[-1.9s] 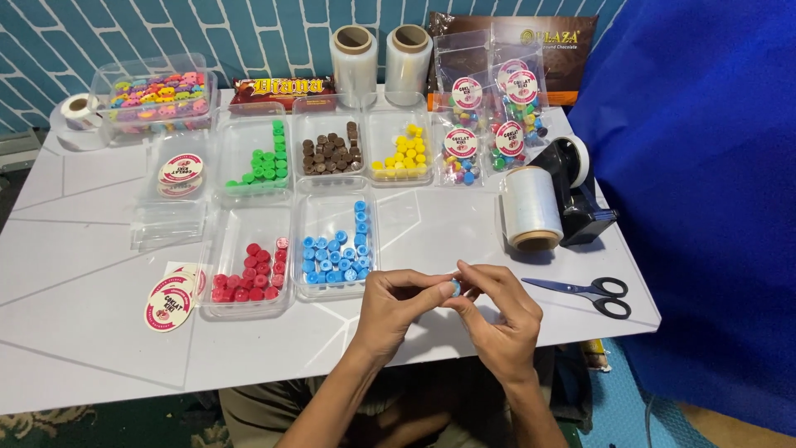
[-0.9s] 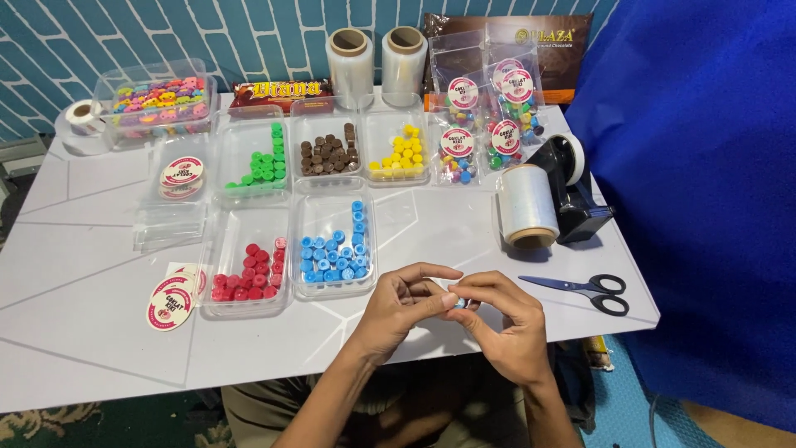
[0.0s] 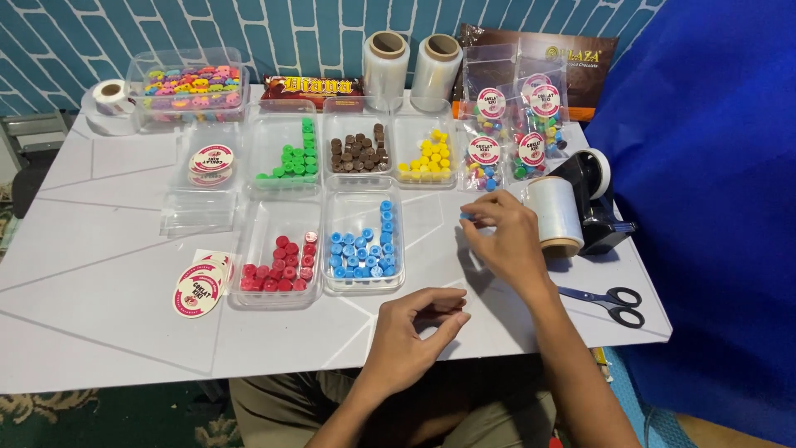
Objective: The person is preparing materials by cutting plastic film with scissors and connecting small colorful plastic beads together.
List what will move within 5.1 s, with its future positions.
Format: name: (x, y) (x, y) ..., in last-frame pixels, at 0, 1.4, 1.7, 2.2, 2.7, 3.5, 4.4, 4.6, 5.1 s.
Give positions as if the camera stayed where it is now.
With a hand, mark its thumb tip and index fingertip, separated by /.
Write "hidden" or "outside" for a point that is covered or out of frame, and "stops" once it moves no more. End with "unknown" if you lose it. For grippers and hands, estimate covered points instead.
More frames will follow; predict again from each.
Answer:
small blue bead: (466, 217) (455, 197) stops
roll of clear plastic film: (555, 217) (555, 217) (555, 217) (562, 214) (561, 215) (553, 220) (554, 220) (554, 220) (557, 235)
left hand: (465, 316)/(468, 295) (509, 242)/(488, 231) (515, 204)/(496, 209) (515, 201)/(503, 213) (525, 216)/(517, 203) (494, 245)/(489, 221) (534, 278)/(529, 239) (540, 300)/(527, 255) (533, 311)/(527, 269)
right hand: (462, 221)/(460, 208) (568, 268)/(572, 260) (558, 263)/(559, 248) (558, 262)/(558, 242) (567, 260)/(590, 241) (566, 270)/(538, 192) (550, 270)/(543, 226) (558, 270)/(540, 218) (562, 284)/(543, 231)

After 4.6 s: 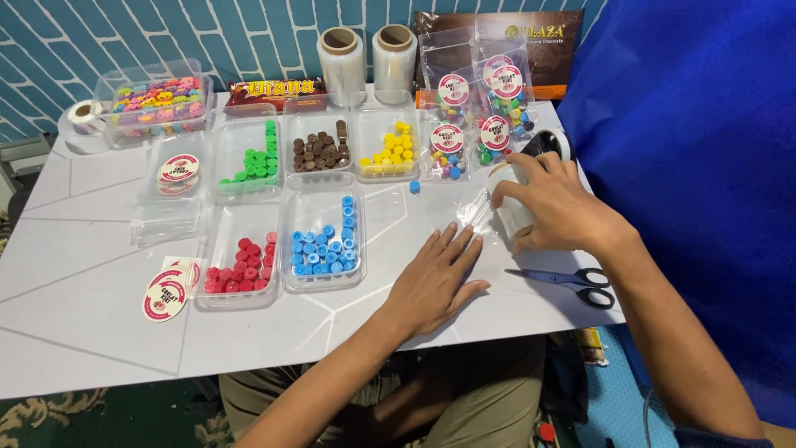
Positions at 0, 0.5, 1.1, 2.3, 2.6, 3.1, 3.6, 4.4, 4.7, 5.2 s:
left hand: (490, 284)/(482, 240) (480, 295)/(480, 254) (492, 282)/(476, 226) (414, 293)/(407, 255) (411, 294)/(390, 254) (394, 291)/(381, 262) (388, 302)/(381, 296) (386, 299)/(384, 293) (386, 299)/(383, 295) (386, 291)/(386, 279)
right hand: (517, 253)/(496, 202) (519, 266)/(499, 215) (513, 259)/(494, 213) (450, 216)/(455, 204) (385, 231)/(365, 218) (377, 221)/(356, 205) (391, 228)/(384, 208) (390, 232)/(382, 214) (385, 205)/(368, 189) (383, 202)/(368, 190)

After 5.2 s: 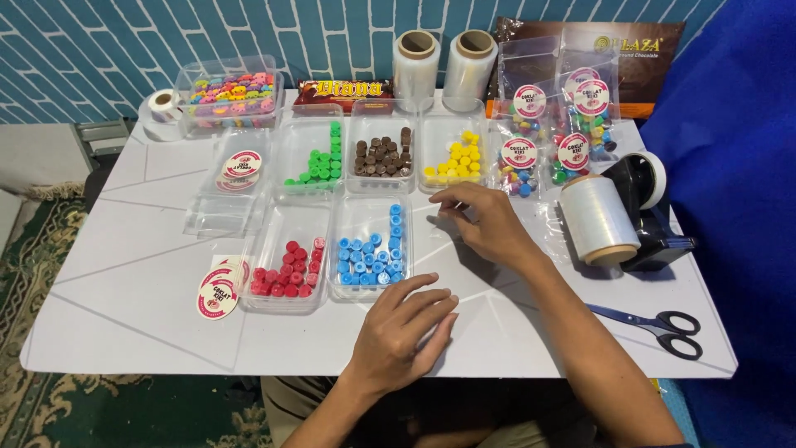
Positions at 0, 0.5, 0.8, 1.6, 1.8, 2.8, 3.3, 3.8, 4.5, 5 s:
small yellow bead: hidden hidden hidden hidden hidden hidden (453, 151) (460, 115) (457, 180) (439, 189)
left hand: (452, 316)/(454, 304) (483, 233)/(483, 170) (465, 229)/(474, 177) (476, 233)/(472, 171) (470, 236)/(465, 165) (450, 217)/(451, 197) (451, 213)/(450, 191) (443, 201)/(441, 181) (443, 197)/(437, 175) (440, 198)/(436, 172)
right hand: (447, 216)/(433, 202) (466, 206)/(460, 194) (466, 200)/(461, 191) (467, 201)/(463, 188) (465, 200)/(462, 187) (463, 141)/(452, 141) (454, 155)/(447, 147) (467, 118)/(455, 106) (458, 190)/(457, 171) (444, 193)/(442, 183)

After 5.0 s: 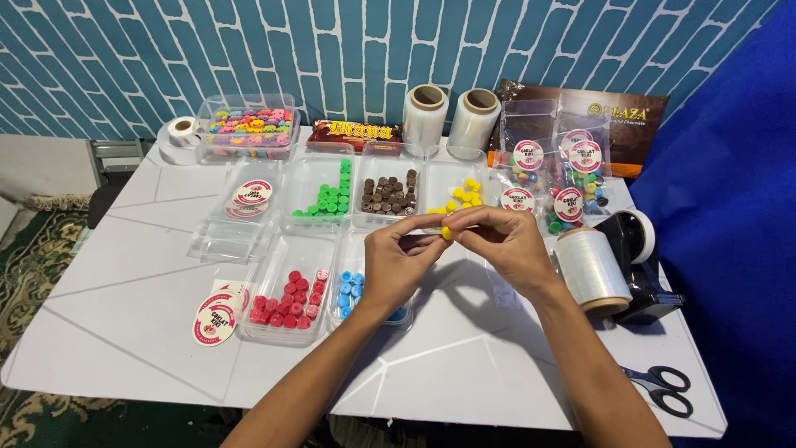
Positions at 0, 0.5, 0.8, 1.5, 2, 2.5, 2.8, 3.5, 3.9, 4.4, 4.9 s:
small yellow bead: (446, 233) (446, 235) (449, 235) (452, 232) (454, 238) (454, 235) (453, 238) (445, 234) (442, 231) (436, 228) (428, 235)
left hand: (447, 242)/(444, 216) (453, 245)/(449, 217) (455, 245)/(452, 220) (467, 253)/(434, 191) (463, 250)/(443, 199) (460, 243)/(441, 199) (460, 247)/(443, 205) (451, 241)/(439, 214) (450, 237)/(437, 213) (438, 231)/(433, 213) (432, 217)/(429, 214)
right hand: (451, 237)/(449, 227) (446, 241)/(452, 217) (444, 243)/(451, 198) (453, 246)/(461, 196) (456, 247)/(459, 200) (459, 238)/(456, 218) (457, 230)/(454, 226) (449, 229)/(446, 223) (449, 229)/(442, 226) (447, 235)/(431, 228) (465, 241)/(429, 233)

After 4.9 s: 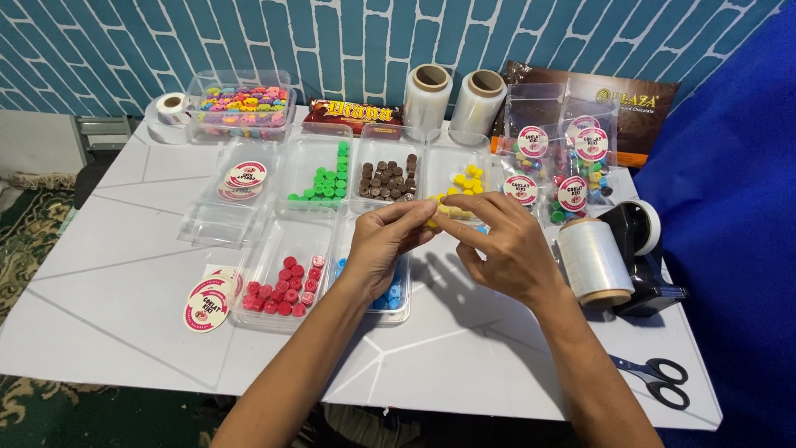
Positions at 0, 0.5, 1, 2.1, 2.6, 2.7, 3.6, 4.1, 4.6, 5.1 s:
small yellow bead: (432, 223) (435, 215) (436, 215) (446, 216) (446, 220) (446, 219) (448, 216) (452, 214) (451, 222) (451, 223)
left hand: (435, 204)/(432, 201) (437, 206)/(430, 204) (440, 209)/(433, 195) (445, 219)/(439, 203) (453, 229)/(438, 201) (452, 229)/(436, 200) (446, 221)/(438, 202) (452, 223)/(439, 199) (458, 231)/(442, 199) (460, 233)/(441, 171)
right hand: (470, 230)/(432, 221) (471, 231)/(433, 210) (444, 223)/(438, 208) (441, 225)/(450, 225) (451, 221)/(457, 220) (451, 220)/(458, 219) (455, 214)/(461, 215) (459, 213)/(463, 214) (451, 224)/(463, 195) (451, 222)/(451, 208)

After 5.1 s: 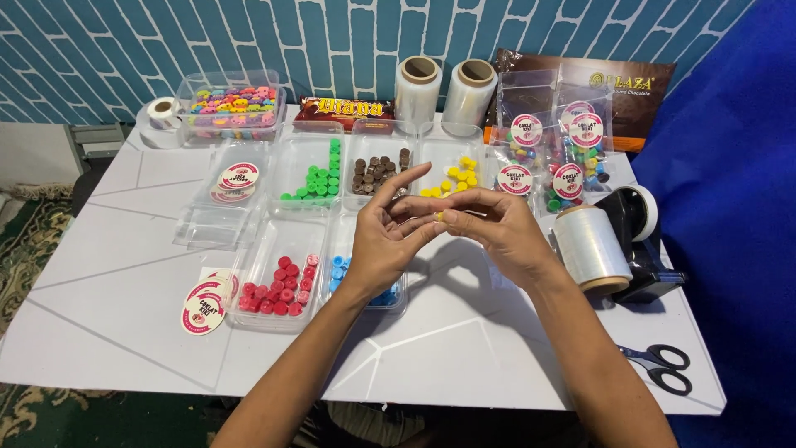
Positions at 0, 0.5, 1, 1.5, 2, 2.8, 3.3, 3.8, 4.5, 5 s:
small yellow bead: (440, 217) (438, 214) (435, 211) (433, 214) (441, 214) (438, 209) (431, 201) (428, 202) (434, 209) (433, 213)
left hand: (449, 226)/(427, 164) (451, 226)/(433, 188) (441, 217)/(432, 195) (433, 213)/(425, 194) (442, 214)/(441, 194) (434, 214)/(440, 195) (429, 204)/(428, 185) (430, 198)/(421, 186) (434, 201)/(427, 187) (435, 209)/(437, 198)
right hand: (441, 215)/(441, 201) (441, 211)/(444, 203) (437, 211)/(439, 206) (437, 218)/(434, 206) (449, 206)/(445, 211) (445, 205)/(441, 206) (437, 206)/(431, 198) (444, 220)/(424, 206) (430, 213)/(436, 196) (441, 209)/(432, 208)

